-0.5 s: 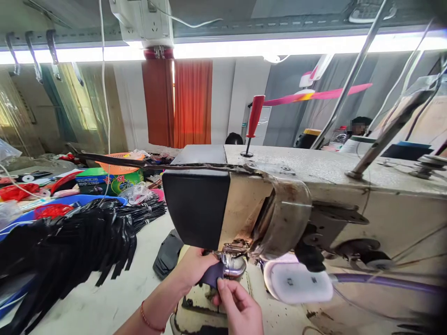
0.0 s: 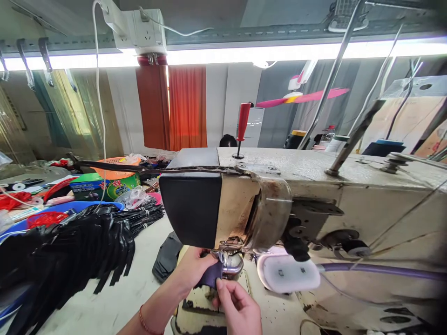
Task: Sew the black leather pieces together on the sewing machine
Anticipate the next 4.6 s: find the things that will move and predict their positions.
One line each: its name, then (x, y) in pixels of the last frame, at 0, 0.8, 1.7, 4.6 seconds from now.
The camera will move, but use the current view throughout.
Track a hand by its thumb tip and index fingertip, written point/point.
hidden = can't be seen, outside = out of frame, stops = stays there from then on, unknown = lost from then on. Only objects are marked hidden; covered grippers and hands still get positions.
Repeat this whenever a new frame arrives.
black leather piece: (211, 274) (208, 274) (172, 331) hidden
left hand: (221, 255)/(225, 251) (222, 254)/(224, 248) (171, 332)/(180, 297) (219, 269)/(221, 271)

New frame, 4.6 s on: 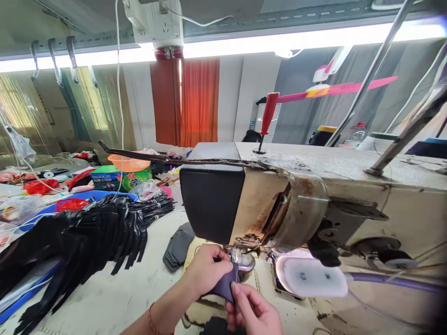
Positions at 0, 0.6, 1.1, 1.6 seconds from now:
black leather piece: (224, 282) (221, 269) (222, 271) (221, 265)
left hand: (231, 266)/(232, 269) (232, 253)/(236, 249) (233, 255)/(236, 249) (234, 249)/(237, 246)
right hand: (232, 282)/(225, 289) (228, 268)/(225, 286) (228, 276)/(224, 293) (228, 269)/(229, 291)

